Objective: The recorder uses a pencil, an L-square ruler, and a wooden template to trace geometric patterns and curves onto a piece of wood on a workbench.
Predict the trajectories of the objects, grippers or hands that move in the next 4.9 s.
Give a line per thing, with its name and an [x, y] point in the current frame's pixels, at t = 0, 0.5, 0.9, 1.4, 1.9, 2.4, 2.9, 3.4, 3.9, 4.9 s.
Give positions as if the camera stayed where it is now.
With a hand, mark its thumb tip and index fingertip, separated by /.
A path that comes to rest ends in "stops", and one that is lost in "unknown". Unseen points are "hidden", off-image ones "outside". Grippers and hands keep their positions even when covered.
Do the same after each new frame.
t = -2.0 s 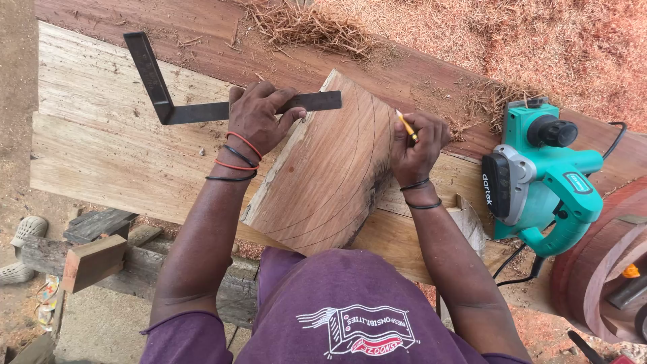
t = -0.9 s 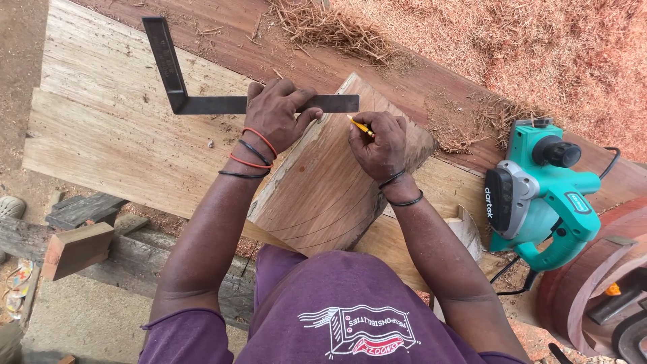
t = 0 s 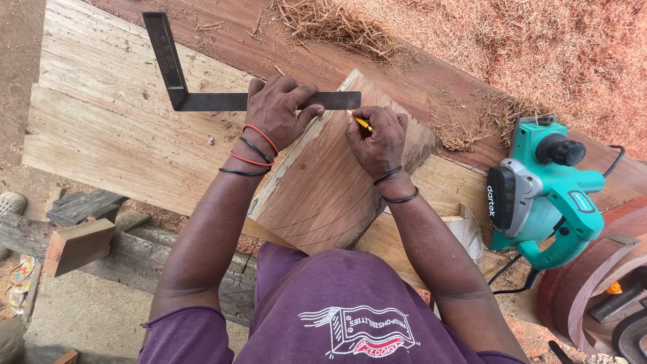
black metal L-square ruler: [218, 102] [218, 102] [217, 103] [217, 103] [217, 102] [217, 102] [216, 101] [211, 130] [169, 241] [266, 258]
short yellow pencil: [361, 122] [361, 122] [361, 123] [361, 123] [363, 124] [361, 122] [368, 122] [418, 204] [386, 219] [503, 203]
wood slab with pencilled arcs: [336, 168] [336, 168] [336, 168] [336, 168] [336, 168] [336, 168] [336, 168] [336, 168] [342, 155] [369, 126]
left hand: [323, 111]/[316, 93] [323, 111]/[315, 94] [323, 111]/[315, 93] [322, 111]/[315, 92] [323, 111]/[315, 92] [322, 111]/[314, 93] [323, 111]/[315, 93] [315, 123]/[297, 108] [263, 188]/[239, 182] [366, 255]/[351, 235]
right hand: [351, 121]/[357, 117] [350, 120]/[356, 117] [349, 120]/[355, 118] [350, 120]/[355, 117] [351, 122]/[356, 119] [350, 120]/[355, 116] [361, 119]/[362, 119] [414, 201]/[411, 191] [385, 218]/[378, 209] [504, 201]/[499, 189]

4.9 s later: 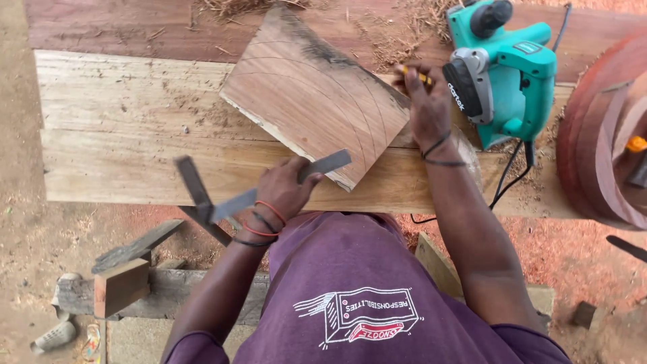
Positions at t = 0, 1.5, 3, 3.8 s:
black metal L-square ruler: [237, 204] [254, 162] [243, 167] [241, 167]
short yellow pencil: [416, 75] [418, 147] [353, 172] [352, 172]
left hand: [325, 176]/[311, 168] [327, 167]/[325, 143] [323, 168]/[319, 144] [322, 169]/[317, 145]
right hand: [412, 70]/[407, 66] [411, 142]/[412, 140] [346, 170]/[351, 167] [342, 171]/[349, 168]

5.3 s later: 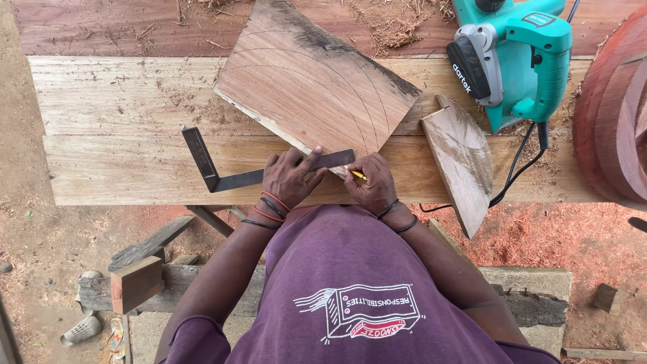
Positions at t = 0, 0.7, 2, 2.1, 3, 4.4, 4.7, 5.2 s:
black metal L-square ruler: [242, 180] [238, 179] [142, 163] stops
short yellow pencil: [356, 174] [401, 154] [491, 213] [488, 215] [393, 185] [413, 193] stops
pale curved wooden template: [461, 162] [461, 162] [464, 149] [460, 151] [329, 130] [327, 145] stops
wood slab with pencilled arcs: [312, 88] [312, 88] [325, 106] [324, 107] [332, 100] stops
left hand: [326, 173]/[320, 147] [320, 173]/[315, 148] [279, 152]/[220, 105] [279, 155]/[219, 108] [280, 155]/[215, 106] [270, 154]/[250, 107] stops
right hand: [348, 173]/[354, 171] [389, 156]/[395, 153] [459, 208]/[499, 206] [453, 210]/[488, 204] [371, 181]/[397, 174] [401, 177]/[411, 187] [400, 178]/[412, 191] [399, 179]/[409, 183]

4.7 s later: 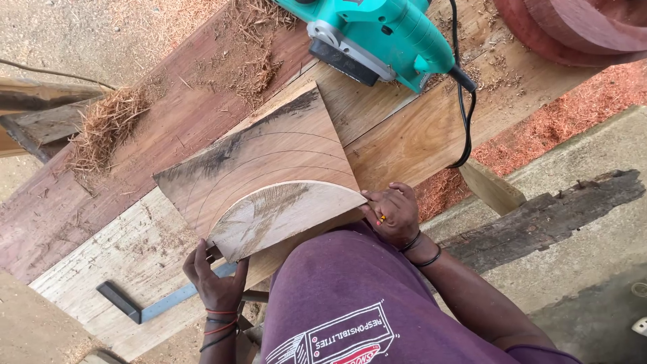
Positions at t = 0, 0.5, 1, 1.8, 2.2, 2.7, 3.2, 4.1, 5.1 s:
short yellow pencil: [381, 216] [381, 220] [382, 217] [381, 218] [387, 224] [392, 222] [391, 225] [393, 222] [395, 222]
pale curved wooden template: [284, 215] [284, 216] [285, 216] [274, 219] [270, 228] [273, 235] [272, 240] [276, 240] [278, 239]
left hand: [245, 257]/[199, 240] [246, 259]/[201, 242] [247, 259]/[202, 242] [246, 260]/[200, 246] [250, 266]/[200, 256] [252, 279]/[210, 267] [249, 285]/[206, 276] [254, 287]/[210, 279] [255, 286]/[212, 277]
right hand: [362, 206]/[379, 214] [361, 208]/[372, 208] [363, 206]/[372, 205] [363, 207]/[378, 215] [367, 211]/[382, 222] [373, 211]/[388, 223] stops

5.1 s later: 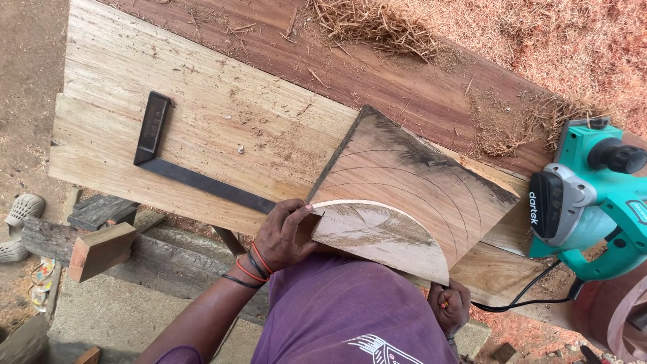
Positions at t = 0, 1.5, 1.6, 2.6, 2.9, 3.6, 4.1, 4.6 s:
short yellow pencil: [445, 303] [450, 293] [451, 292] [446, 292] [445, 293] [442, 288] [457, 290] [458, 289]
pale curved wooden template: [381, 236] [388, 226] [391, 227] [395, 226] [395, 227] [392, 225] [399, 224] [392, 224]
left hand: [316, 242]/[309, 206] [325, 232]/[320, 195] [326, 231]/[322, 194] [323, 225]/[325, 190] [324, 227]/[327, 193] [323, 227]/[325, 192] [327, 221]/[323, 187] [323, 225]/[315, 193]
right hand: [436, 281]/[441, 301] [442, 271]/[449, 290] [445, 270]/[452, 289] [443, 272]/[448, 292] [441, 271]/[448, 291] [438, 269]/[446, 287] [449, 270]/[455, 288] [446, 267]/[453, 287]

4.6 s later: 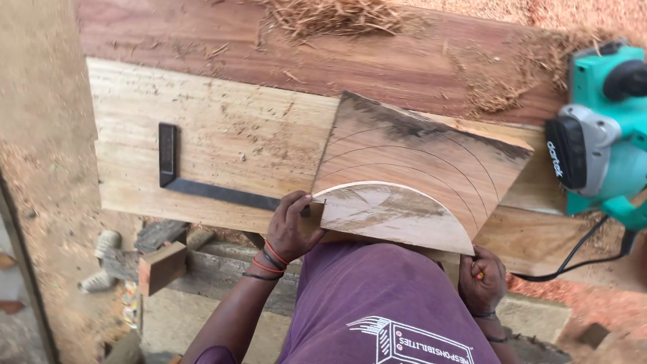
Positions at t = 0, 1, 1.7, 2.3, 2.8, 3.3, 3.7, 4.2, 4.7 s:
short yellow pencil: [479, 275] [472, 278] [473, 278] [473, 278] [468, 249] [462, 211] [368, 174] hidden hidden
pale curved wooden template: [393, 215] [382, 215] [382, 215] [385, 215] [388, 218] [373, 214] [348, 204] [347, 215] [346, 207]
left hand: [325, 225]/[308, 195] [311, 226]/[298, 199] [313, 225]/[298, 198] [314, 227]/[299, 198] [341, 239]/[331, 207] [411, 248]/[417, 226] [407, 237]/[410, 218] [406, 224]/[408, 216] [406, 228]/[409, 216]
right hand: [464, 253]/[473, 272] [457, 254]/[467, 274] [458, 256]/[467, 274] [458, 255]/[468, 274] [460, 263]/[475, 280] [486, 190]/[454, 205] [355, 182]/[359, 171] [309, 192]/[304, 188] [343, 186]/[346, 183]

